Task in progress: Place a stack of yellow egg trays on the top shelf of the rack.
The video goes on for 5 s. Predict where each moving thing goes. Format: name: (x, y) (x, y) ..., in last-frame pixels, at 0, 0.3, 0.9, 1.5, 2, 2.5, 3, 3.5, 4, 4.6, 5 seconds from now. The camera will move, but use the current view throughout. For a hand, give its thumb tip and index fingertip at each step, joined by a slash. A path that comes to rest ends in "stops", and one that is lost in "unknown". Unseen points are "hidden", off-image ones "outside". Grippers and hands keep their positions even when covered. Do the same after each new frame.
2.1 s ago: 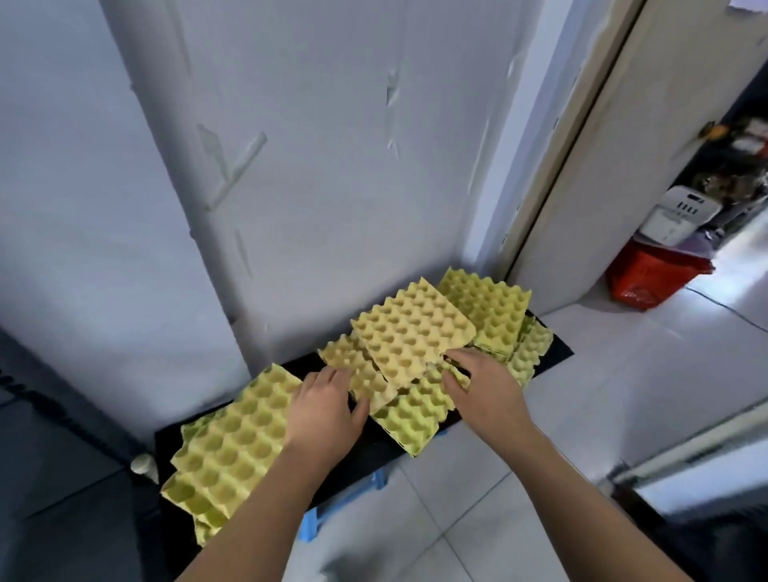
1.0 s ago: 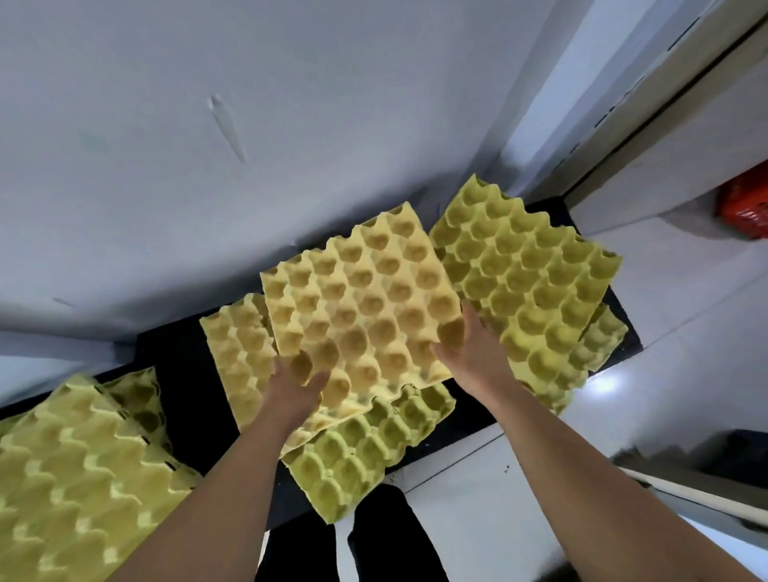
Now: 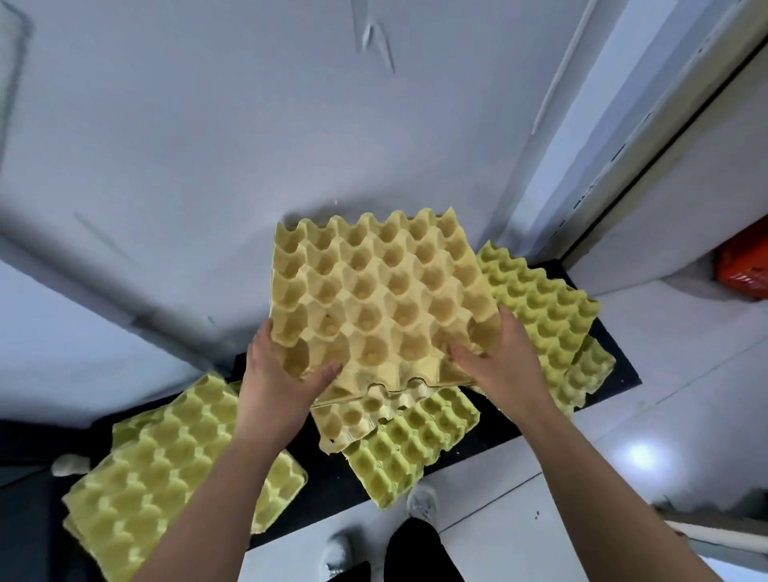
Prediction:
pale yellow egg tray stack: (378, 302) (299, 294) outside hidden hidden hidden hidden hidden hidden hidden hidden
left hand: (339, 362)/(276, 315) (214, 400)/(101, 317) unknown
right hand: (442, 347)/(467, 314) (396, 366)/(428, 324) unknown

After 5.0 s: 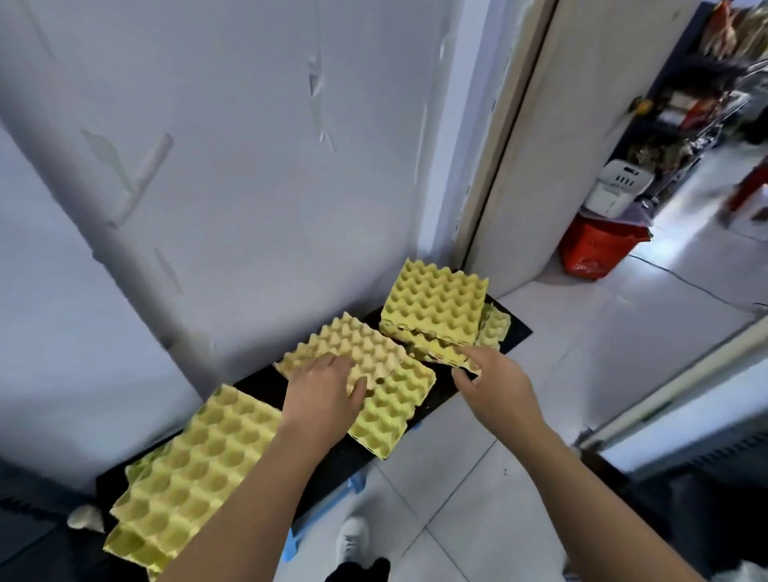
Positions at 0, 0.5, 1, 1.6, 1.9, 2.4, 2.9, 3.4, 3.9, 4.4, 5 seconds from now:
yellow egg tray stack: (436, 300) (436, 300) (441, 291) (439, 296) (438, 277) (400, 238) (297, 223) outside hidden hidden hidden
left hand: (361, 381)/(349, 375) (408, 294)/(400, 291) (412, 309)/(397, 304) (419, 307)/(389, 297) (422, 283)/(385, 275) (400, 249)/(343, 249) (333, 265)/(222, 285) unknown
right hand: (455, 365)/(456, 353) (472, 299)/(478, 292) (464, 311)/(479, 301) (460, 319)/(478, 308) (464, 298)/(478, 290) (450, 248)/(459, 232) (407, 231)/(405, 194) (28, 103)/outside unknown

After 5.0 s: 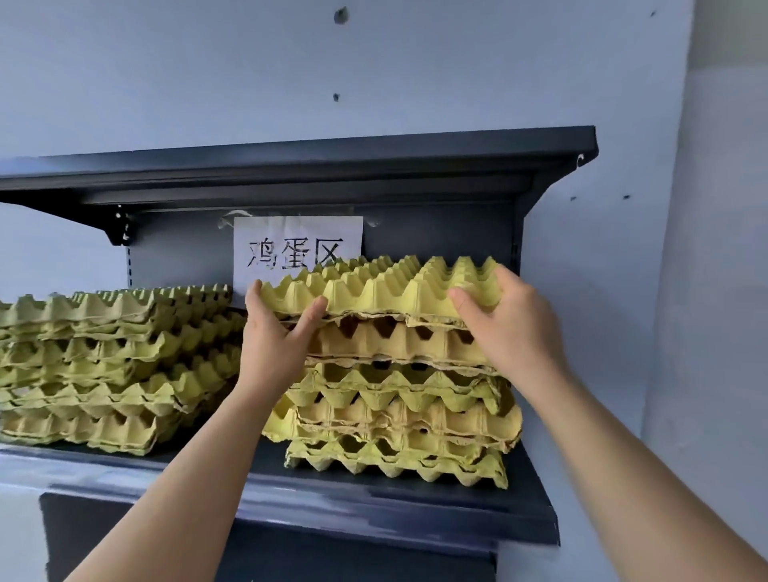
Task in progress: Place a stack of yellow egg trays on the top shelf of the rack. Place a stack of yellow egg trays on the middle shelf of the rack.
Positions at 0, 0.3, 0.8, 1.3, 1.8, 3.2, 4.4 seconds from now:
left hand: (327, 298)/(259, 274) (326, 312)/(268, 292) (353, 361)/(326, 326) outside outside outside outside
right hand: (454, 285)/(494, 255) (441, 302)/(475, 285) (471, 343)/(490, 315) outside outside outside outside

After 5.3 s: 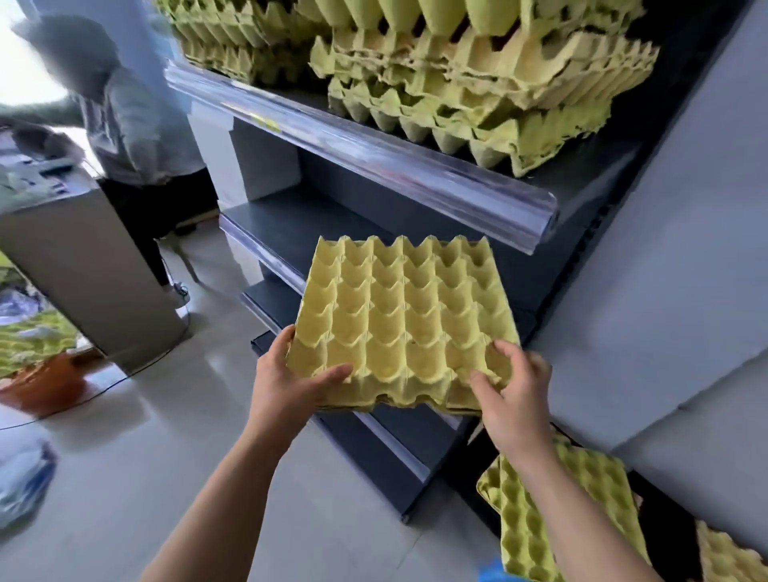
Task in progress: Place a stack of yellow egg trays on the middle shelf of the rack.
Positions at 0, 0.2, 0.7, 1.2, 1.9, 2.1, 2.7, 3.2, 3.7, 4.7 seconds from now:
yellow egg tray stack: (404, 322) (331, 294) (300, 252) (294, 229) (296, 217) (296, 218) (288, 211) stops
yellow egg tray stack: (576, 510) (576, 510) (576, 510) (576, 510) (576, 510) (576, 510) (576, 510) (576, 510) (576, 510) (587, 499)
left hand: (351, 373)/(321, 337) (272, 327)/(244, 287) (245, 263)/(224, 249) (242, 224)/(235, 213) (247, 211)/(247, 205) (248, 213)/(247, 207) (279, 248)/(290, 243) (380, 405)/(390, 396) (562, 518)/(575, 501) (550, 530)/(527, 492)
right hand: (476, 373)/(491, 341) (386, 336)/(404, 310) (332, 273)/(348, 258) (310, 243)/(326, 237) (283, 230)/(303, 232) (282, 231)/(302, 232) (301, 268)/(314, 268) (413, 467)/(434, 478) outside (657, 563)/(674, 554)

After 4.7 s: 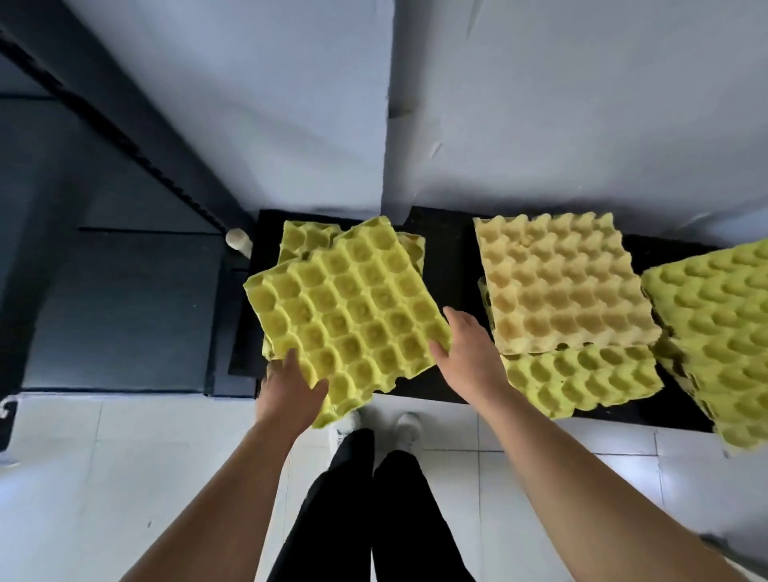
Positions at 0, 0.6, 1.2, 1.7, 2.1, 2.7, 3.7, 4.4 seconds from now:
yellow egg tray stack: (348, 318) (343, 311) (345, 300) (64, 509) outside outside outside outside
left hand: (328, 380)/(296, 351) (334, 368)/(266, 351) (315, 393)/(213, 357) outside unknown
right hand: (431, 335)/(447, 304) (402, 339)/(439, 298) (431, 342)/(496, 279) (282, 521)/(370, 358) outside outside outside outside

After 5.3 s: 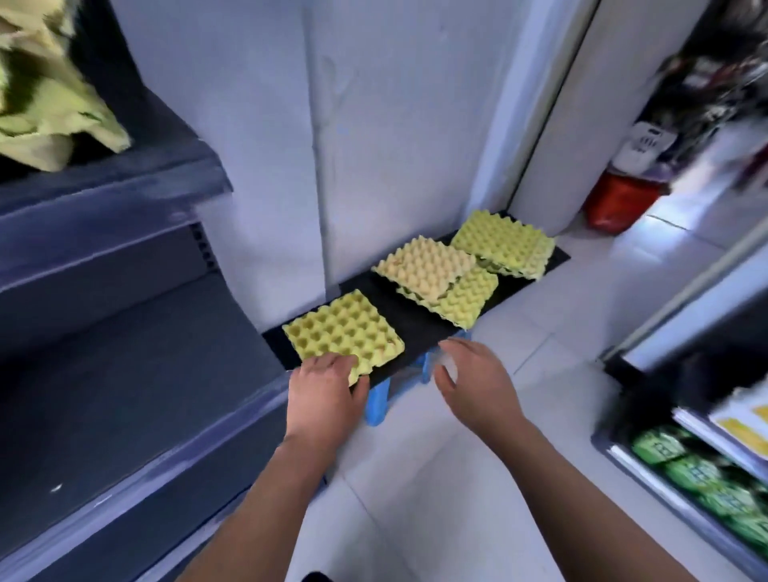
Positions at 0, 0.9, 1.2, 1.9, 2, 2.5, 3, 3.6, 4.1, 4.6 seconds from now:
yellow egg tray stack: (502, 242) (502, 242) (502, 242) (502, 234) (501, 238) (501, 227) (500, 193) (469, 205) (390, 303) (191, 451)
left hand: (360, 389)/(352, 381) (498, 223)/(490, 221) (508, 218)/(498, 218) (481, 239)/(459, 230) (479, 242)/(454, 235) (488, 224)/(461, 219) (501, 197)/(460, 200) (492, 228)/(450, 249) (439, 345)/(390, 403) (239, 531)/outside
right hand: (441, 365)/(444, 347) (556, 227)/(560, 223) (565, 218)/(567, 217) (521, 246)/(536, 241) (519, 250)/(539, 243) (524, 235)/(540, 232) (533, 200)/(542, 189) (510, 201)/(501, 177) (435, 277)/(409, 240) (270, 379)/(238, 326)

